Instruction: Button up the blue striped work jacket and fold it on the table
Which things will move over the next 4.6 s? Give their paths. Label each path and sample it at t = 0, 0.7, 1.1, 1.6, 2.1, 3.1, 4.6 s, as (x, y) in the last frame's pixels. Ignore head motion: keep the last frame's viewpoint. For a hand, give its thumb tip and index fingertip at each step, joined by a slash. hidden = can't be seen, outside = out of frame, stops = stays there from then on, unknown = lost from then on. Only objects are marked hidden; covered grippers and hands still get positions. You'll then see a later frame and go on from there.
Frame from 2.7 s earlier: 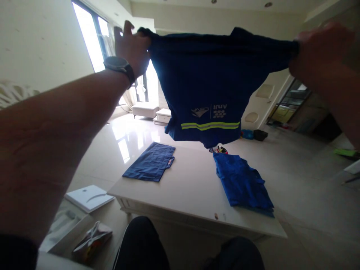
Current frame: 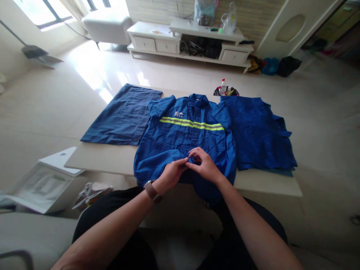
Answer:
left hand: (190, 158)/(187, 160) (188, 162)/(186, 167) (187, 161)/(184, 167) (189, 158)/(186, 165) (190, 159)/(189, 163) (186, 155)/(183, 162) (187, 167)/(192, 166)
right hand: (186, 164)/(190, 158) (188, 158)/(190, 162) (184, 163)/(186, 165) (188, 158)/(188, 163) (190, 157)/(190, 161) (191, 159)/(194, 164) (194, 164)/(192, 161)

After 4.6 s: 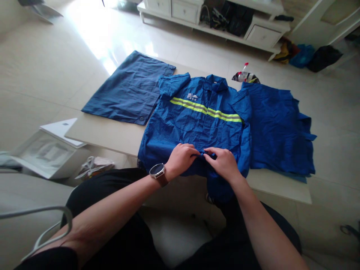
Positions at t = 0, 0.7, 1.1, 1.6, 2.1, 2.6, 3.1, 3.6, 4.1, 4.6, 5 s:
blue work jacket with yellow reflective stripes: (200, 129) (199, 129) (199, 129) (199, 130) (199, 129) (198, 129) (198, 131) (198, 132) (199, 130) (198, 135) (197, 137)
left hand: (196, 157)/(200, 157) (204, 157)/(201, 156) (198, 151)/(200, 152) (197, 152)/(200, 155) (197, 159)/(198, 162) (196, 165)/(195, 168) (197, 169)/(195, 170) (197, 164)/(198, 152) (197, 162)/(198, 146) (204, 164)/(201, 155) (196, 157)/(201, 159)
right hand: (204, 155)/(202, 151) (204, 155)/(204, 159) (203, 152)/(204, 158) (203, 156)/(202, 159) (215, 148)/(215, 150) (209, 152)/(205, 146) (208, 147)/(203, 146) (207, 145)/(207, 147) (213, 144)/(212, 149) (203, 155)/(204, 160) (204, 158)/(205, 158)

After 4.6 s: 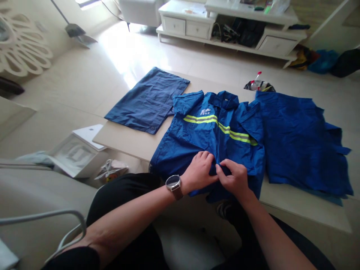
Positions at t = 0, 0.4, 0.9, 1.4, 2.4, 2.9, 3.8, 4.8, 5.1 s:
left hand: (218, 174)/(215, 165) (210, 166)/(215, 169) (210, 165)/(214, 171) (211, 169)/(214, 174) (218, 183)/(206, 179) (217, 166)/(211, 160) (212, 162)/(213, 165) (213, 167)/(210, 172) (213, 167)/(211, 172)
right hand: (218, 165)/(219, 171) (219, 168)/(219, 168) (219, 167)/(220, 167) (221, 163)/(224, 165) (218, 162)/(216, 164) (220, 162)/(218, 162) (216, 161)/(216, 161) (216, 162)/(220, 164) (217, 162)/(221, 164)

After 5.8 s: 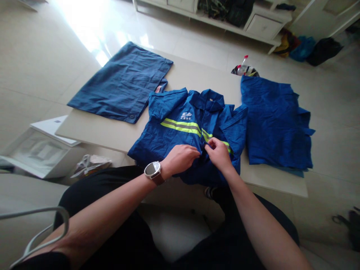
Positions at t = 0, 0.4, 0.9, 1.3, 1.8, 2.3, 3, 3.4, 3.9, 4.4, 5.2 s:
blue work jacket with yellow reflective stripes: (194, 137) (194, 137) (196, 138) (195, 140) (194, 140) (194, 140) (193, 143) (194, 144) (191, 147) stops
left hand: (194, 156)/(197, 162) (189, 154)/(188, 158) (191, 161)/(188, 163) (199, 148)/(194, 137) (200, 141)/(200, 146) (202, 142)/(202, 148) (196, 141)/(200, 142) (191, 147)/(202, 135) (206, 142)/(202, 137) (200, 138)/(206, 139) (207, 142)/(209, 145)
right hand: (206, 145)/(208, 148) (220, 144)/(221, 142) (210, 142)/(210, 139) (211, 142)/(208, 141) (211, 142)/(209, 144) (206, 141)/(206, 143) (218, 132)/(222, 136) (227, 138)/(229, 136) (213, 137)/(213, 138) (208, 137)/(210, 139) (219, 130)/(219, 136)

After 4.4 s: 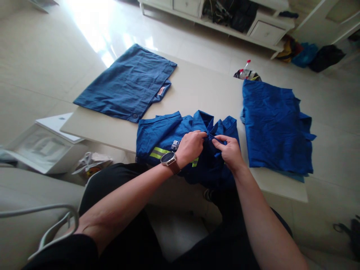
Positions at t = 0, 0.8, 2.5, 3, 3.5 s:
blue work jacket with yellow reflective stripes: (191, 149) (193, 149) (200, 135) (196, 125) (197, 121)
left hand: (201, 139)/(207, 140) (208, 143)/(210, 147) unknown
right hand: (209, 138)/(211, 140) (220, 131)/(220, 138) (329, 90)/(327, 92) (255, 133)/(260, 130) (254, 162)/(252, 165)

